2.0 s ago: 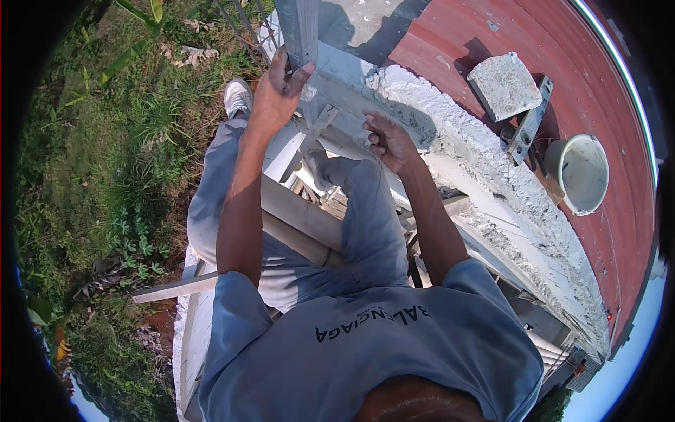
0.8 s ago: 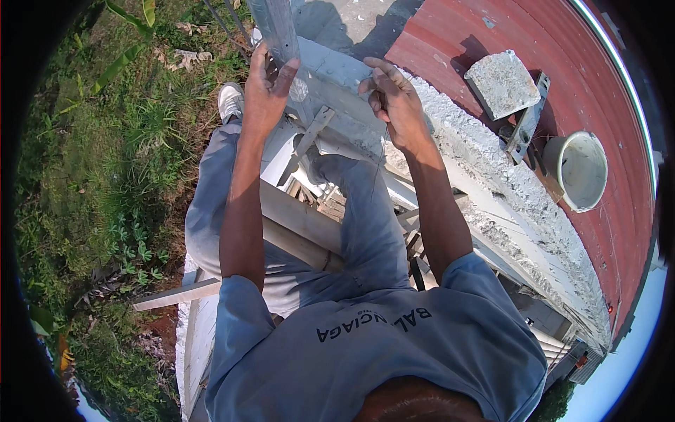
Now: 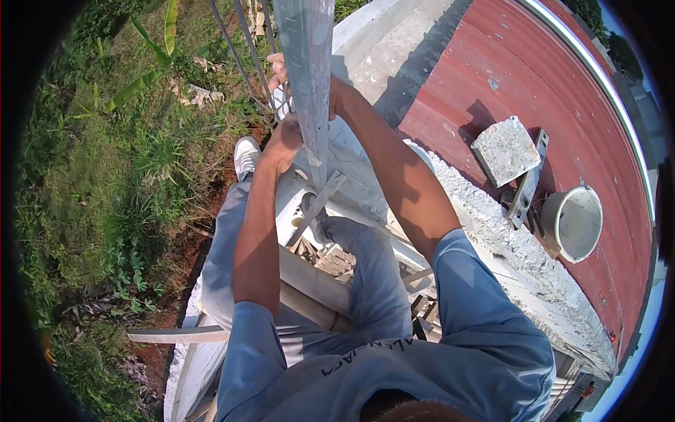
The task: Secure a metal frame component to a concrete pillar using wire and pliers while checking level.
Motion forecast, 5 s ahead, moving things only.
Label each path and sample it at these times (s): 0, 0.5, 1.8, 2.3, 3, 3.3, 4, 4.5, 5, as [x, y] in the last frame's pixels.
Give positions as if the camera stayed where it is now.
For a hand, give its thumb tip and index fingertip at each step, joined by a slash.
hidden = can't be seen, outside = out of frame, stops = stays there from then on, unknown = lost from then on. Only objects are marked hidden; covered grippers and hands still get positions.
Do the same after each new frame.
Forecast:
long grey metal bar: [308, 53] [328, 76] [423, 116] [401, 110] [421, 114] [411, 116] [402, 114] [292, 106] [196, 140]
thin tie wire: hidden hidden [329, 185] [313, 175] [342, 183] [336, 188] [338, 191] [327, 196] [321, 189]
left hand: [317, 116]/[325, 112] [279, 135]/[285, 126] [318, 197]/[317, 194] [292, 165]/[301, 168] [316, 182]/[320, 186] [310, 181]/[316, 193] [329, 199]/[315, 189] [324, 189]/[313, 179] [318, 190]/[315, 180]
right hand: [276, 67]/[273, 61] [322, 145]/[322, 136] [347, 186]/[352, 185] [344, 184]/[346, 184] [349, 191]/[350, 191] [336, 206]/[337, 209] [339, 205]/[340, 205] [332, 208]/[335, 206] [329, 211]/[329, 209]

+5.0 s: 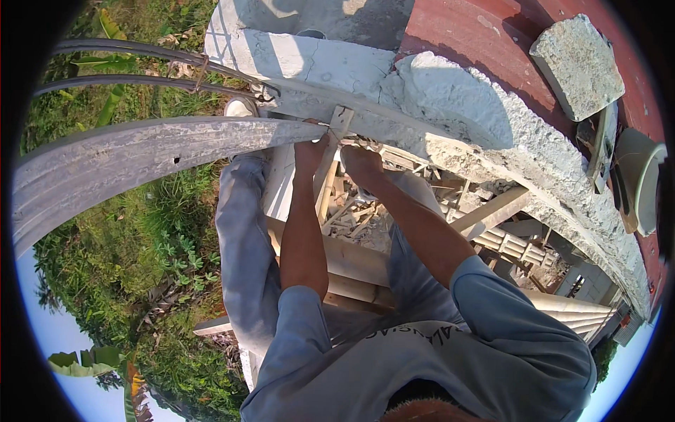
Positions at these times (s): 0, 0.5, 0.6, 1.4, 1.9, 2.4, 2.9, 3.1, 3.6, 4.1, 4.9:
long grey metal bar: [163, 148] [150, 169] [149, 167] [187, 190] [165, 184] [175, 190] [166, 209] [172, 205] [167, 198] [163, 196] [158, 202]
right hand: [351, 158]/[350, 153] [352, 157]/[352, 155] [354, 153]/[355, 152] [355, 152]/[354, 156] [350, 153]/[353, 137] [354, 160]/[347, 140] [342, 148]/[345, 146] [345, 144]/[343, 148] [345, 158]/[350, 143] [349, 145]/[350, 146] [344, 152]/[348, 152]

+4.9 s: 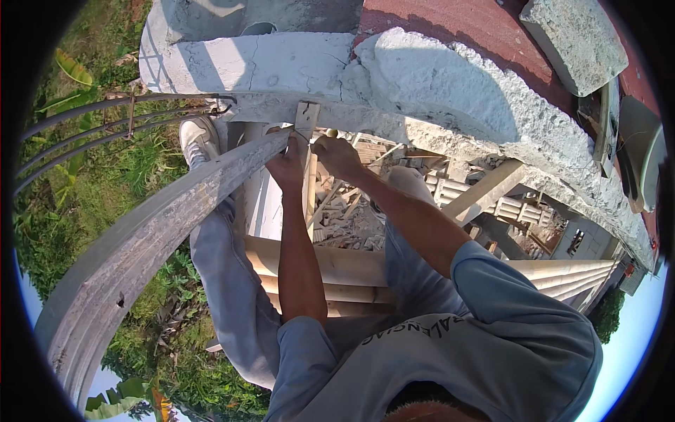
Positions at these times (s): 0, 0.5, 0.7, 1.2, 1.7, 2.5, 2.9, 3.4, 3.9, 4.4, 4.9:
long grey metal bar: [132, 253] [168, 219] [153, 205] [123, 197] [130, 145] [126, 172] [120, 182] [127, 179] [133, 189] [133, 195] [131, 214]
black-handled pliers: [624, 169] [624, 169] [624, 169] [615, 141] [647, 186] [381, 152] [346, 138] [339, 145] [348, 160] [342, 152] [341, 145]
right hand: [314, 150]/[318, 150] [337, 169]/[340, 148] [573, 209]/[571, 169] [610, 153]/[617, 130] unknown

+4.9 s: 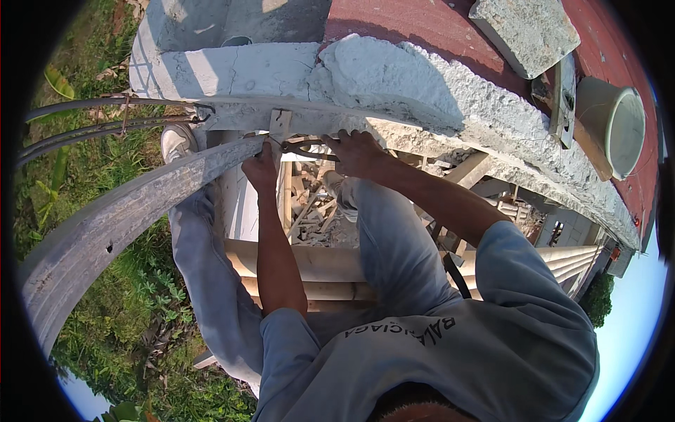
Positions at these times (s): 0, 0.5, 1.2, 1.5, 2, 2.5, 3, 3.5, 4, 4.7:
long grey metal bar: [116, 217] [116, 221] [115, 218] [111, 230] [111, 235] [117, 232] [114, 232] [116, 230] stops
black-handled pliers: [313, 150] [314, 168] [315, 155] [314, 157] [316, 178] [316, 169] [310, 161] [313, 176] [314, 154] [317, 176]
right hand: [337, 169]/[328, 137] [322, 159]/[325, 181] [340, 181]/[333, 149] [335, 176]/[341, 156] [329, 172]/[312, 184] [326, 153]/[322, 169] [326, 181]/[330, 161] [318, 167]/[307, 189] [342, 174]/[328, 142] [332, 170]/[322, 186]

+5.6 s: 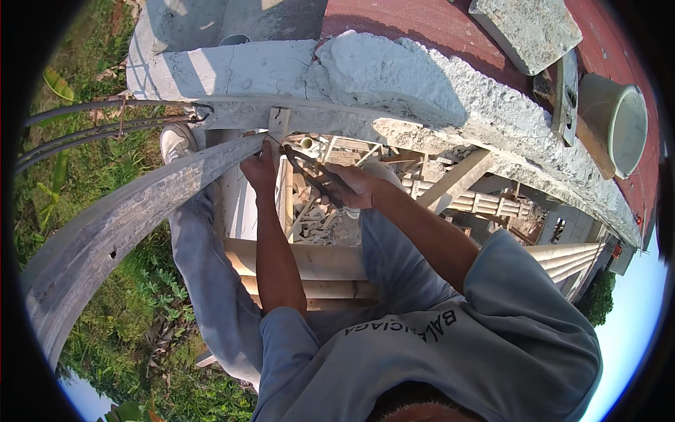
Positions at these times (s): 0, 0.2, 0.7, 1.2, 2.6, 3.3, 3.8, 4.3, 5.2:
long grey metal bar: [118, 222] [119, 221] [98, 219] hidden hidden [67, 316] [125, 257] hidden hidden
black-handled pliers: [317, 174] [324, 193] [556, 139] [573, 47] [547, 12] [654, 206] [640, 191] [621, 173] [621, 173]
left hand: [267, 141]/[257, 133] [270, 140]/[259, 132] [216, 126]/[177, 123] unknown
right hand: [324, 169]/[315, 181] [336, 195]/[323, 203] [559, 222]/[553, 167] [579, 79]/[583, 65] [560, 29]/[554, 30] unknown

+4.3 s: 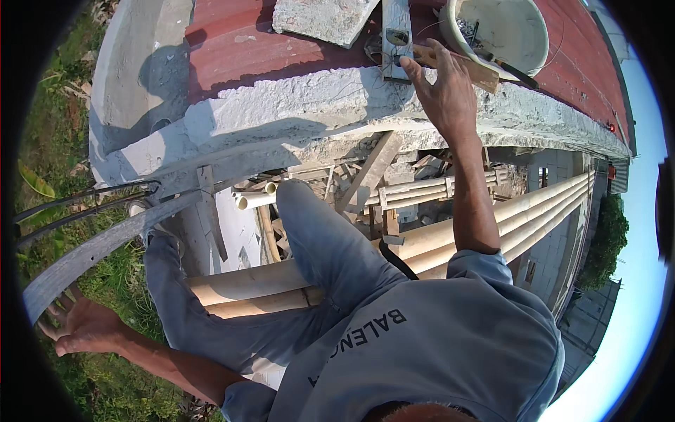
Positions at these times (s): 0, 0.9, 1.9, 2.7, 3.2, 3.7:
long grey metal bar: [74, 264] [74, 264] [74, 264] [74, 264] [74, 264] [100, 246]
metal spirit level: [397, 26] outside [197, 269] [169, 260] [98, 216] [129, 180]
right hand: [406, 62]/[433, 43] [434, 56]/[478, 4] outside [219, 298]/[176, 227] [119, 241]/[71, 157] [101, 164]/[80, 174]

